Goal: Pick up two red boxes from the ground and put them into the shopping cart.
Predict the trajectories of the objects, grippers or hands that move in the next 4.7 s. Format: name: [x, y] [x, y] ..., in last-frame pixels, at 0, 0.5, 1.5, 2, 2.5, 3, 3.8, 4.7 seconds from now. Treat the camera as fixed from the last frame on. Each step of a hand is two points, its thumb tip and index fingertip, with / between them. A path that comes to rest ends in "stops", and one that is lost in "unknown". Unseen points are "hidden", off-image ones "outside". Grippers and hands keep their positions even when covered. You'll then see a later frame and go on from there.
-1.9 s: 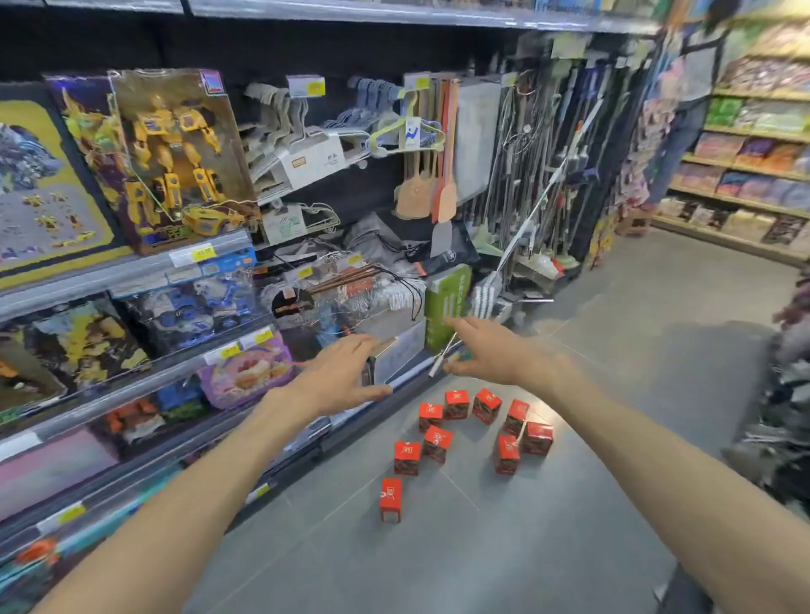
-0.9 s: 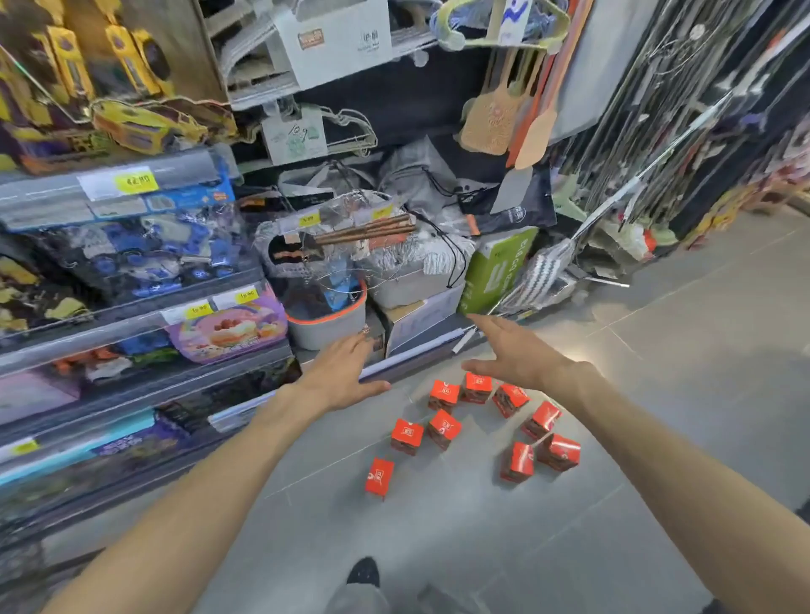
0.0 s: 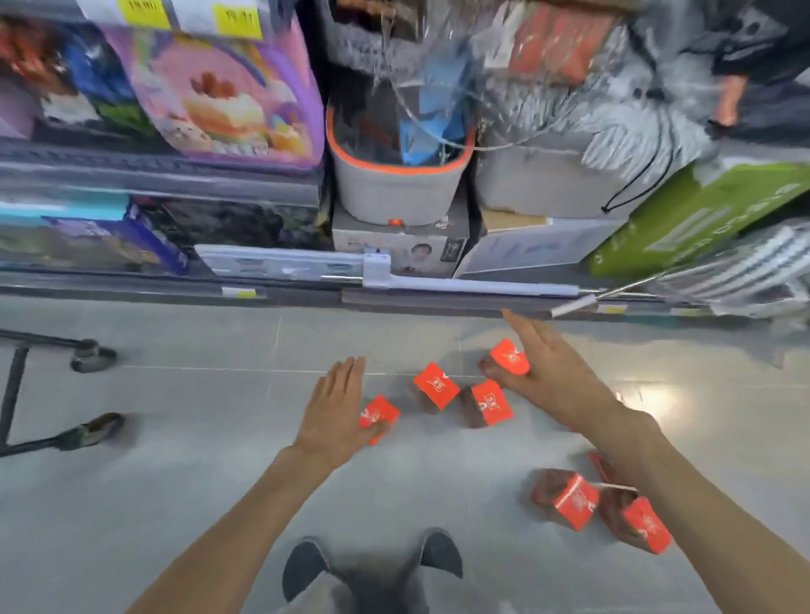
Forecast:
red box: [378, 417] [378, 417] [358, 413] [355, 381] [284, 326] hidden hidden hidden
red box: [435, 386] [435, 386] [427, 390] [423, 372] [412, 317] hidden hidden hidden
left hand: [394, 417]/[357, 356] [391, 446]/[368, 392] [364, 432]/[352, 395] [359, 404]/[348, 361] [292, 365]/[262, 282] unknown
right hand: [487, 369]/[507, 311] [440, 390]/[453, 353] [417, 403]/[439, 367] [419, 383]/[434, 345] [408, 338]/[426, 261] unknown

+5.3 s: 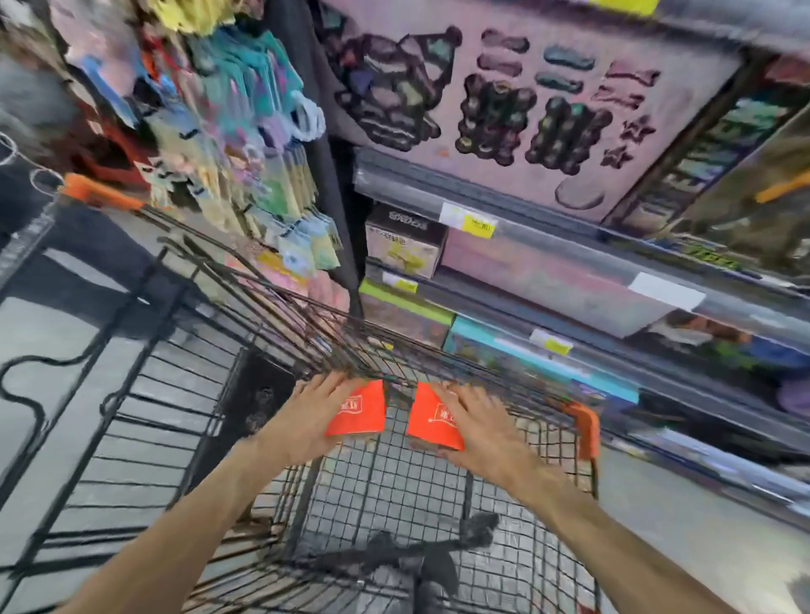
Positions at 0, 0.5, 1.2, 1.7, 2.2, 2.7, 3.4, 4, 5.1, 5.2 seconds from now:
red box: [357, 410] [355, 389] [351, 386] [350, 385] [341, 386] stops
red box: [434, 419] [400, 402] [384, 396] [380, 392] stops
left hand: [358, 439]/[365, 377] [331, 402]/[362, 365] [310, 397]/[353, 361] [317, 397]/[351, 359] [336, 410]/[363, 369] [590, 495]/[654, 416] unknown
right hand: [430, 450]/[437, 377] [401, 430]/[400, 376] [391, 422]/[390, 374] [388, 417]/[387, 372] [406, 440]/[410, 385] [718, 576]/[754, 481] unknown

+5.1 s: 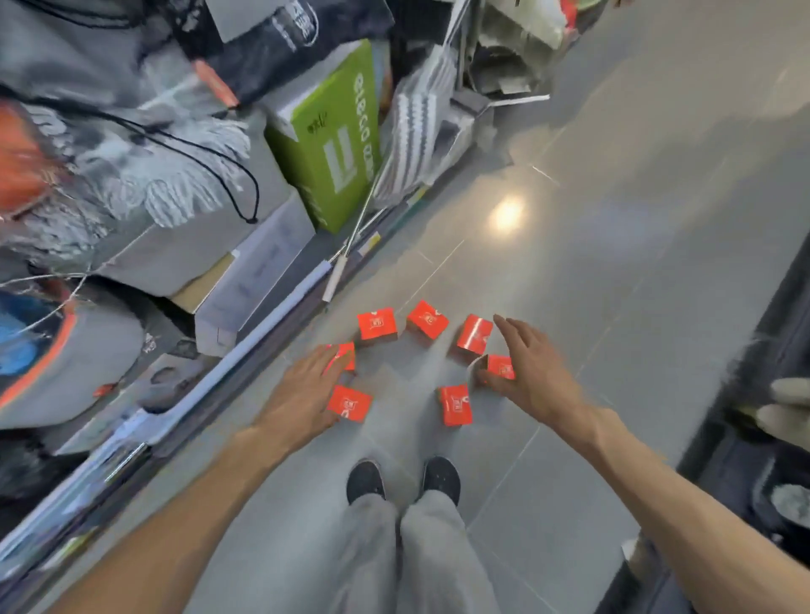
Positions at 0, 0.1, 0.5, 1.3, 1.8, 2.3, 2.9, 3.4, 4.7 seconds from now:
red box: [349, 404] [349, 404] [349, 404] [354, 407] [355, 394] [293, 364] outside hidden hidden
red box: [456, 405] [456, 405] [456, 405] [448, 403] [443, 385] [425, 316] [20, 250] hidden hidden
left hand: [340, 420]/[346, 355] [350, 422]/[356, 360] [353, 431]/[364, 381] [342, 422]/[360, 390] [352, 416]/[353, 379] [306, 400]/[291, 317] outside unknown
right hand: [481, 370]/[500, 317] [466, 378]/[485, 337] [443, 398]/[466, 369] [432, 404]/[465, 379] [433, 403]/[445, 371] [425, 353]/[423, 273] outside unknown

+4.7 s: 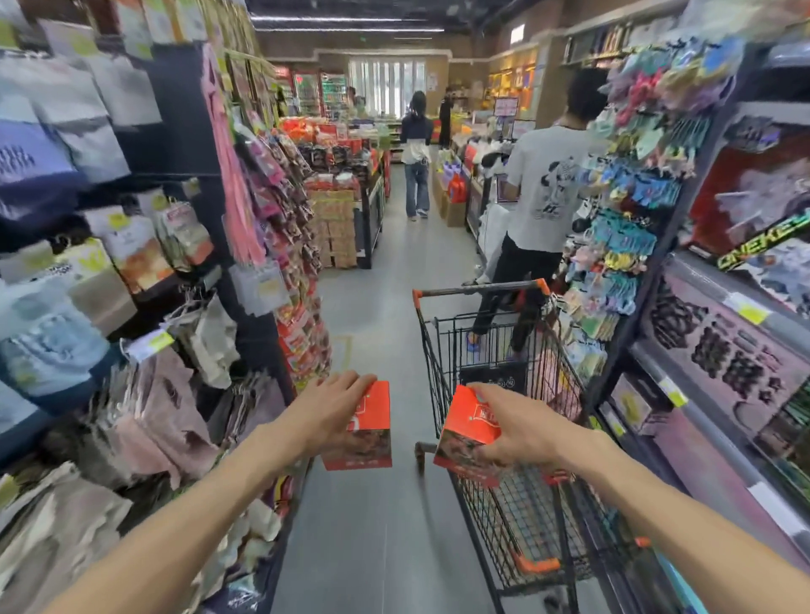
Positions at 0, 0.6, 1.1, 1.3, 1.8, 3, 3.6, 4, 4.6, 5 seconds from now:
red box: [359, 425] [400, 301] [492, 263] [532, 273] [601, 327] [582, 457] [580, 469] stops
red box: [470, 433] [475, 312] [546, 286] [584, 299] [647, 371] [594, 502] [597, 515] [591, 513] stops
left hand: [367, 443]/[376, 373] [409, 313]/[415, 277] [497, 276]/[510, 248] [531, 286]/[554, 261] [592, 336]/[631, 321] [566, 463]/[603, 456] [564, 475]/[600, 468] [561, 476]/[589, 467] stops
right hand: [476, 454]/[469, 379] [473, 318]/[476, 282] [542, 289]/[554, 260] [575, 300]/[595, 275] [624, 356]/[676, 353] [579, 495]/[615, 484] [585, 510]/[618, 496] [578, 512]/[610, 493] stops

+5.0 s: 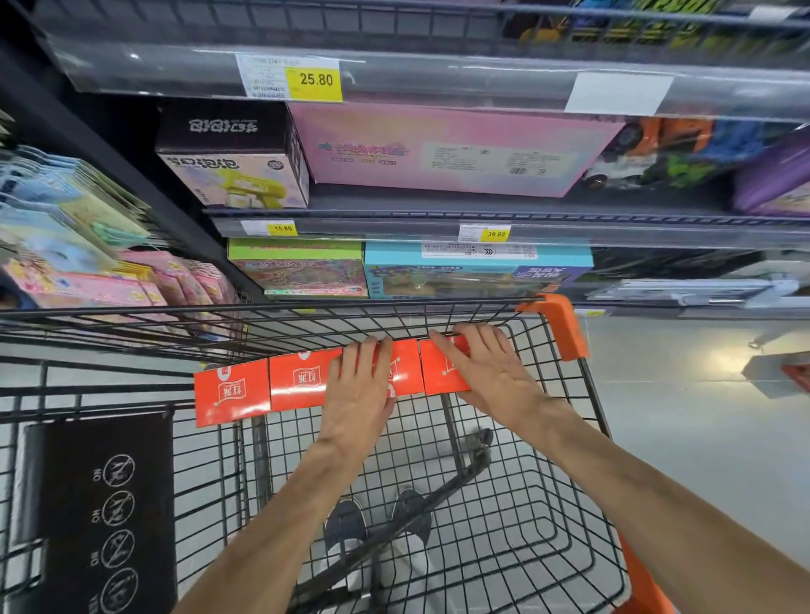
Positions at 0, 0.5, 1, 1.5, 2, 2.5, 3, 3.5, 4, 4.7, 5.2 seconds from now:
red box: [394, 370] [418, 373] stops
red box: [445, 365] [464, 365] stops
left hand: [392, 402]/[381, 339] [408, 405]/[412, 347] outside unknown
right hand: [465, 392]/[440, 328] [475, 400]/[465, 330] outside unknown

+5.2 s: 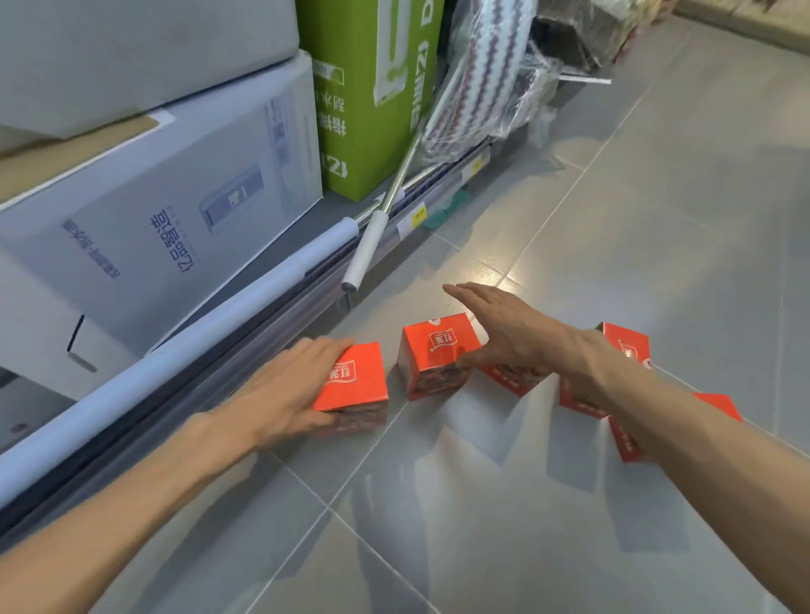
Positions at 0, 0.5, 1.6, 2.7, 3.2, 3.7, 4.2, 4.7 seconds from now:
red box: [351, 385] [321, 379] hidden hidden hidden hidden hidden hidden
left hand: [350, 420]/[356, 344] [323, 412]/[328, 337] unknown
right hand: [454, 364]/[448, 284] [435, 384]/[422, 309] unknown

